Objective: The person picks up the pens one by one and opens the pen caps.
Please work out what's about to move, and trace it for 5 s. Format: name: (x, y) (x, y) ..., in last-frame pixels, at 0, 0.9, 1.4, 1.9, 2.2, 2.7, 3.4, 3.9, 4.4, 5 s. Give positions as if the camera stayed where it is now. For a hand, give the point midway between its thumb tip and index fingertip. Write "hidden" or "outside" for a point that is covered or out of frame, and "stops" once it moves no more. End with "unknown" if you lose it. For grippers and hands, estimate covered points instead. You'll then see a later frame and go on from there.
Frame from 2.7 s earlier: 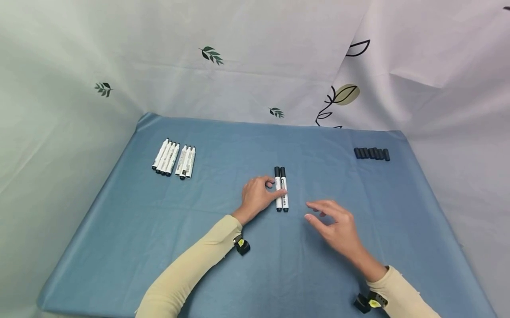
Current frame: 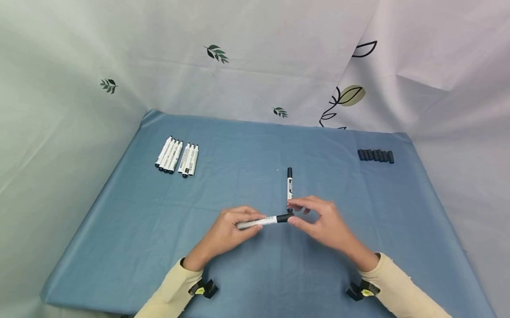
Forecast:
white marker pen: (258, 223) (260, 226) (260, 225) (259, 225) (259, 224) (261, 227) (262, 228) (263, 228) (261, 221) (250, 210)
black pen cap: (284, 218) (287, 220) (288, 220) (287, 220) (287, 219) (288, 223) (288, 225) (289, 226) (300, 218) (323, 198)
left hand: (261, 225) (264, 233) (263, 230) (263, 228) (263, 228) (265, 231) (265, 233) (265, 234) (256, 226) (245, 217)
right hand: (285, 214) (279, 224) (279, 225) (279, 225) (279, 224) (280, 229) (282, 232) (283, 231) (297, 221) (319, 203)

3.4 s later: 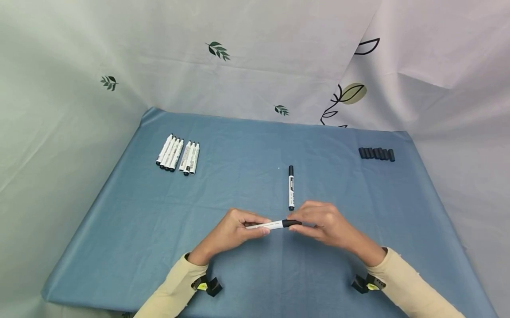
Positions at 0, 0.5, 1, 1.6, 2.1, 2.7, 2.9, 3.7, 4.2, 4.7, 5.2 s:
white marker pen: (265, 226) (266, 226) (264, 218) (253, 207) (232, 187) (211, 162) (207, 157) (201, 151) (200, 153) (200, 155) (199, 158)
black pen cap: (292, 223) (292, 224) (303, 216) (326, 196) (337, 198) (335, 203) (333, 202) (331, 206) stops
left hand: (267, 231) (268, 232) (259, 224) (247, 214) (229, 191) (206, 162) (201, 156) (196, 150) (195, 153) stops
right hand: (285, 229) (286, 229) (300, 219) (323, 200) (331, 200) (331, 206) (329, 207) (325, 210) stops

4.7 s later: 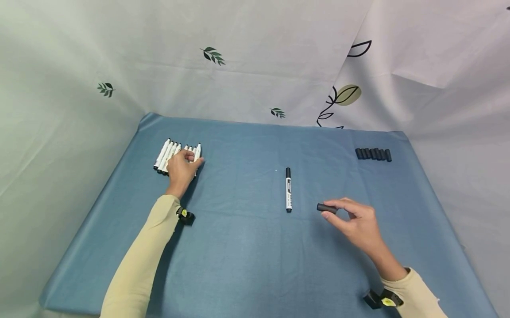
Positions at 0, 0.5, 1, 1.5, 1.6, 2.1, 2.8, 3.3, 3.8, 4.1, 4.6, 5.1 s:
black pen cap: (327, 208) (327, 209) (327, 206) (327, 200) (329, 197) (340, 188) (386, 151) (402, 147) (398, 153) (394, 154) stops
left hand: (192, 157) (191, 158) (193, 155) (208, 163) (209, 168) (213, 192) (220, 206) (221, 211) stops
right hand: (322, 213) (322, 213) (322, 211) (326, 204) (328, 201) (339, 190) (387, 153) (406, 149) (404, 153) (400, 155) stops

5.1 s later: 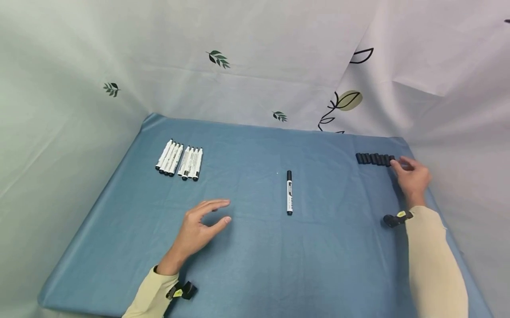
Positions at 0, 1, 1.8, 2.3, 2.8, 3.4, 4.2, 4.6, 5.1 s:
white marker pen: (289, 196) (289, 196) (289, 196) (289, 196) (290, 196) (285, 196) (277, 209) (266, 219) (268, 225)
black pen cap: (289, 175) (289, 175) (289, 175) (290, 175) (290, 175) (294, 176) (300, 202) (291, 215) (293, 222)
left hand: (224, 214) (248, 197) (283, 179) (290, 187) (289, 188) (286, 189) (282, 210) (273, 221) (274, 226)
right hand: (399, 159) (361, 177) (313, 217) (311, 220) (314, 220) (313, 218) (311, 212) (303, 213) (289, 222)

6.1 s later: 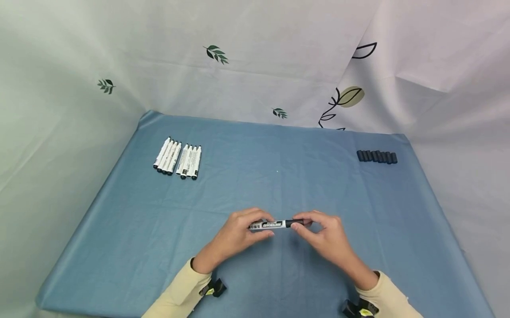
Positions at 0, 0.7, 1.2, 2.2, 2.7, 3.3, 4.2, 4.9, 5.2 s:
white marker pen: (268, 225) (268, 223) (269, 222) (268, 223) (262, 214) (242, 191) (206, 157) (204, 161) (204, 162)
black pen cap: (295, 223) (295, 219) (296, 221) (303, 215) (308, 215) stops
left hand: (271, 232) (270, 227) (271, 227) (267, 228) (259, 219) (238, 194) (200, 153) (199, 158) (199, 159)
right hand: (290, 225) (290, 223) (290, 225) (299, 228) (309, 221) (305, 216) (307, 220) stops

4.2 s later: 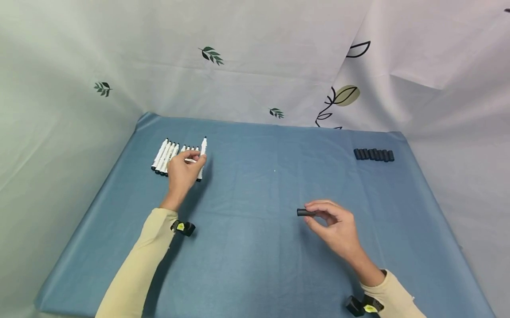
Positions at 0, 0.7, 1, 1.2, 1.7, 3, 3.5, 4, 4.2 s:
black pen cap: (307, 212) (307, 212) (307, 212) (306, 212) (306, 213) (315, 204) (360, 167) (399, 150) (404, 152)
left hand: (197, 154) (196, 159) (196, 160) (196, 160) (195, 160) (209, 166) (214, 191) (213, 196) (213, 197)
right hand: (304, 218) (304, 218) (304, 218) (304, 219) (304, 219) (316, 208) (364, 171) (402, 152) (407, 153)

